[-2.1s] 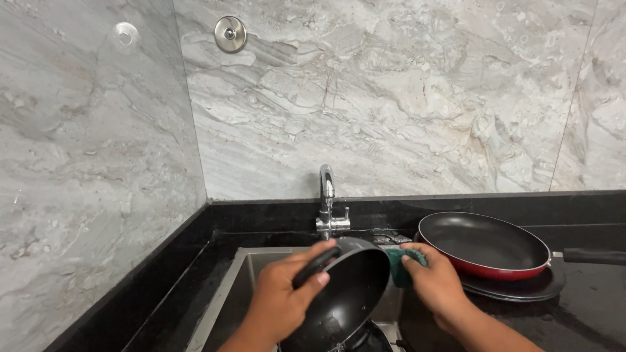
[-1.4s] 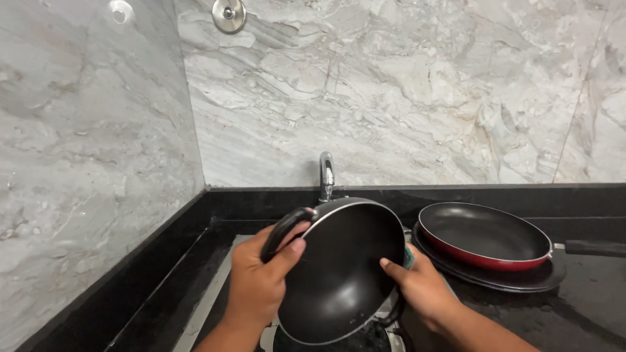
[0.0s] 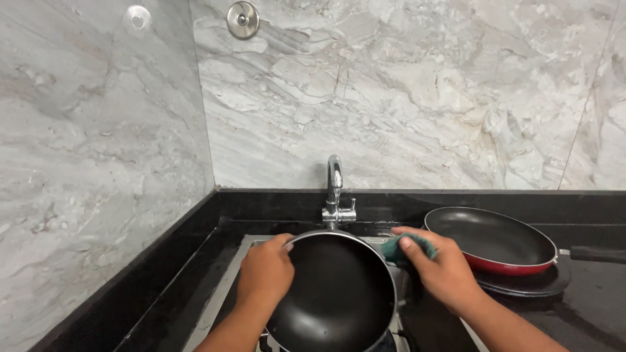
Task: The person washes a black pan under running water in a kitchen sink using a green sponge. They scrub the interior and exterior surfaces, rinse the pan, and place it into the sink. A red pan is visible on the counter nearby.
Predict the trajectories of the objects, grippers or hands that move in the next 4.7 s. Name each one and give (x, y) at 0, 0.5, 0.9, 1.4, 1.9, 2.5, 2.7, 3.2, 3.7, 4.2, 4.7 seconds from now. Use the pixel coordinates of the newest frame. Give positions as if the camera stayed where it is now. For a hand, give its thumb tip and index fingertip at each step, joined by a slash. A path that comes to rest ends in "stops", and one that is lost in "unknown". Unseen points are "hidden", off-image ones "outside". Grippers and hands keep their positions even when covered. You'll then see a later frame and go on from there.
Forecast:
black two-handled pan: (331, 292) (340, 275) (344, 282) (349, 285) (361, 289) (347, 296) (339, 292) (351, 290) (347, 286) (346, 298) (353, 293)
green sponge: (405, 248) (403, 260) (409, 272) (410, 257) (418, 257) (406, 274) (398, 279) (410, 262) (405, 264) (404, 273) (407, 266)
left hand: (288, 246)/(295, 238) (284, 256)/(286, 239) (291, 258)/(295, 259) (295, 274)/(300, 290) (294, 306)/(301, 312) (286, 277)/(287, 298) (281, 263)/(276, 283) (289, 280)/(290, 297) (289, 281)/(290, 261) (284, 282)/(290, 294) (287, 284)/(295, 285)
right hand: (402, 244)/(393, 235) (382, 259)/(381, 254) (392, 280)/(388, 285) (402, 271)/(398, 282) (410, 270)/(407, 278) (400, 291)/(395, 297) (391, 298)/(382, 297) (405, 281)/(398, 282) (402, 281)/(402, 269) (401, 290)/(394, 291) (405, 282)/(399, 273)

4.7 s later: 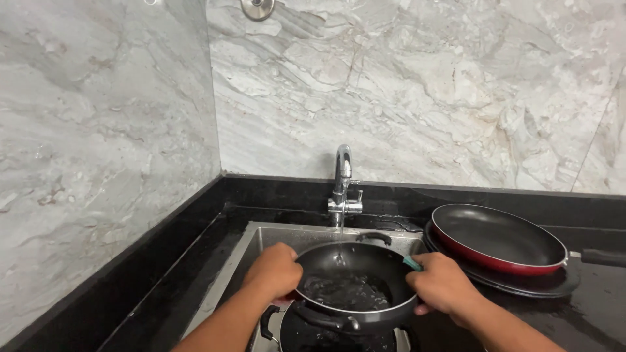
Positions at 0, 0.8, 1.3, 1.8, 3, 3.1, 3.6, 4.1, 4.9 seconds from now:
black two-handled pan: (356, 286) (373, 289) (357, 301) (343, 295) (354, 282) (354, 285) (336, 285) (346, 260) (328, 247)
green sponge: (412, 263) (427, 249) (411, 272) (398, 279) (412, 260) (411, 270) (402, 273) (415, 265) (395, 239)
left hand: (291, 273)/(298, 275) (310, 295)/(320, 285) (292, 286)/(290, 301) (284, 258)/(277, 275) (297, 276)/(301, 264) (299, 273)/(306, 262) (294, 254)/(311, 224) (299, 238)/(325, 208) (270, 209)/(272, 204)
right hand: (410, 279)/(403, 269) (427, 263)/(424, 241) (410, 289)/(403, 290) (397, 296)/(383, 290) (410, 278)/(402, 244) (405, 287)/(397, 252) (394, 284)/(390, 276) (394, 269)/(387, 272) (382, 263)/(384, 223)

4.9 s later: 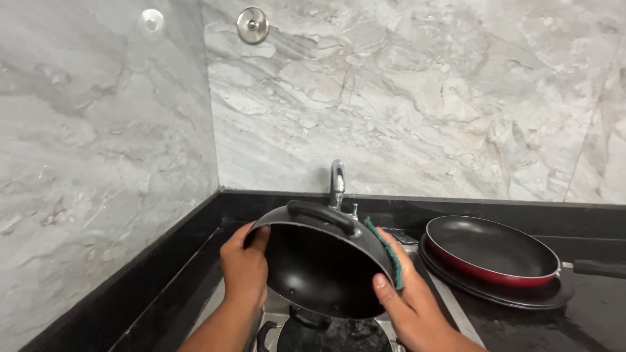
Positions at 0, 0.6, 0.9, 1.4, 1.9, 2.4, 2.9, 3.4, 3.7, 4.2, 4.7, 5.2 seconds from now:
black two-handled pan: (323, 262) (343, 292) (339, 271) (354, 276) (357, 287) (356, 282) (358, 286) (355, 262) (350, 267) (346, 258) (293, 277) (290, 273)
green sponge: (387, 253) (384, 263) (398, 248) (415, 242) (406, 243) (402, 238) (405, 245) (418, 257) (425, 264) (417, 266) (367, 293) (390, 277)
left hand: (266, 226)/(268, 220) (305, 243)/(302, 230) (292, 236)/(293, 232) (305, 244)/(304, 252) (315, 248)/(318, 238) (318, 247)/(320, 237) (326, 254)/(326, 252) (301, 240)/(302, 221) (299, 232)/(290, 227) (308, 241)/(302, 240) (250, 234)/(251, 253) (248, 234)/(249, 252)
right hand: (375, 278)/(376, 237) (386, 275)/(375, 240) (395, 265)/(391, 225) (415, 257)/(405, 221) (404, 259)/(398, 224) (386, 260)/(400, 215) (393, 256)/(396, 228) (396, 266)/(394, 260) (402, 267)/(400, 256) (402, 275)/(403, 243) (372, 286)/(362, 294) (390, 273)/(383, 274)

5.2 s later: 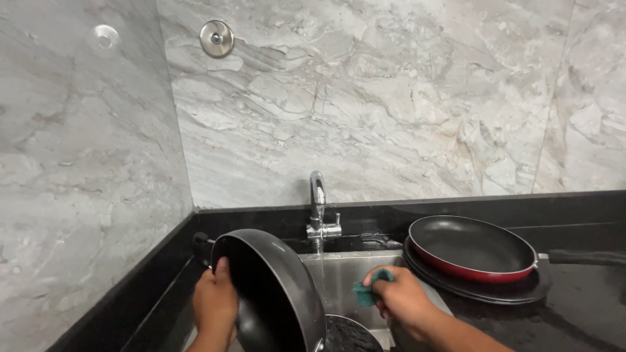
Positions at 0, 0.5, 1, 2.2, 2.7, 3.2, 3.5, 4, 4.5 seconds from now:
black two-handled pan: (269, 294) (273, 292) (276, 292) (292, 298) (285, 281) (306, 275) (315, 264) (316, 271) (310, 308)
green sponge: (372, 287) (317, 271) (337, 288) (349, 274) (362, 281) (375, 287) (382, 288) hidden hidden
left hand: (222, 259)/(224, 277) (227, 259)/(236, 281) (232, 257)/(245, 277) (239, 260)/(241, 282) (238, 267)/(246, 286) (253, 276)/(265, 286) (260, 275)/(272, 288) (194, 244)/(229, 245) (244, 281)/(248, 292)
right hand: (371, 283)/(364, 285) (323, 274)/(308, 265) (331, 284)/(328, 273) (330, 292)/(338, 243) (358, 274)/(321, 262) (417, 254)/(360, 245) (362, 281)/(369, 247) (367, 294)/(365, 277) (360, 292)/(352, 298)

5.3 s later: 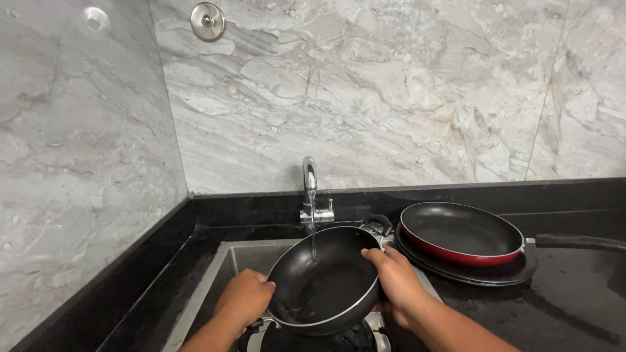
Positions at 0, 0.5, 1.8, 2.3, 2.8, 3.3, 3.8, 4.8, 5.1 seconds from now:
black two-handled pan: (324, 281) (309, 296) (311, 296) (306, 295) (300, 297) (302, 294) (308, 282) (314, 257) (326, 247)
green sponge: hidden hidden hidden hidden hidden (364, 281) (365, 288) (367, 303) (367, 297)
left hand: (271, 285)/(268, 291) (259, 287)/(244, 307) (254, 288)/(249, 304) (255, 281)/(246, 297) (252, 279)/(241, 293) (256, 277)/(246, 291) (254, 275)/(245, 266) (263, 242)/(259, 226) (275, 257)/(277, 238)
right hand: (365, 251)/(365, 251) (353, 275)/(353, 278) (361, 285)/(364, 273) (357, 290)/(355, 284) (355, 296)/(351, 290) (354, 294)/(353, 288) (360, 289)/(358, 275) (352, 262)/(353, 288) (369, 245)/(354, 282)

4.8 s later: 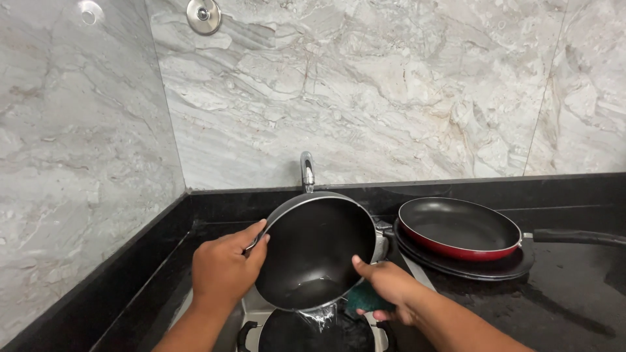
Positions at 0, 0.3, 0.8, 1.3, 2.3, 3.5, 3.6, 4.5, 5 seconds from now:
black two-handled pan: (315, 251) (327, 242) (337, 244) (335, 250) (331, 225) (337, 287) (330, 283) (326, 266) (319, 284)
green sponge: (368, 298) (368, 292) (374, 280) (384, 284) (378, 270) hidden hidden hidden (393, 293)
left hand: (264, 237)/(260, 220) (276, 252)/(278, 232) (282, 281)/(294, 227) (273, 281)/(292, 244) (267, 253)/(277, 220) (274, 281)/(276, 291) (271, 283)/(268, 295) (266, 277)/(272, 278) (254, 268)/(247, 282)
right hand: (353, 257)/(355, 283) (370, 240)/(355, 276) (370, 253)/(363, 259) (375, 258)/(369, 257) (375, 237)/(373, 251) (389, 264)/(392, 276) (383, 263)/(386, 273) (375, 240)/(374, 250) (374, 266)/(372, 274)

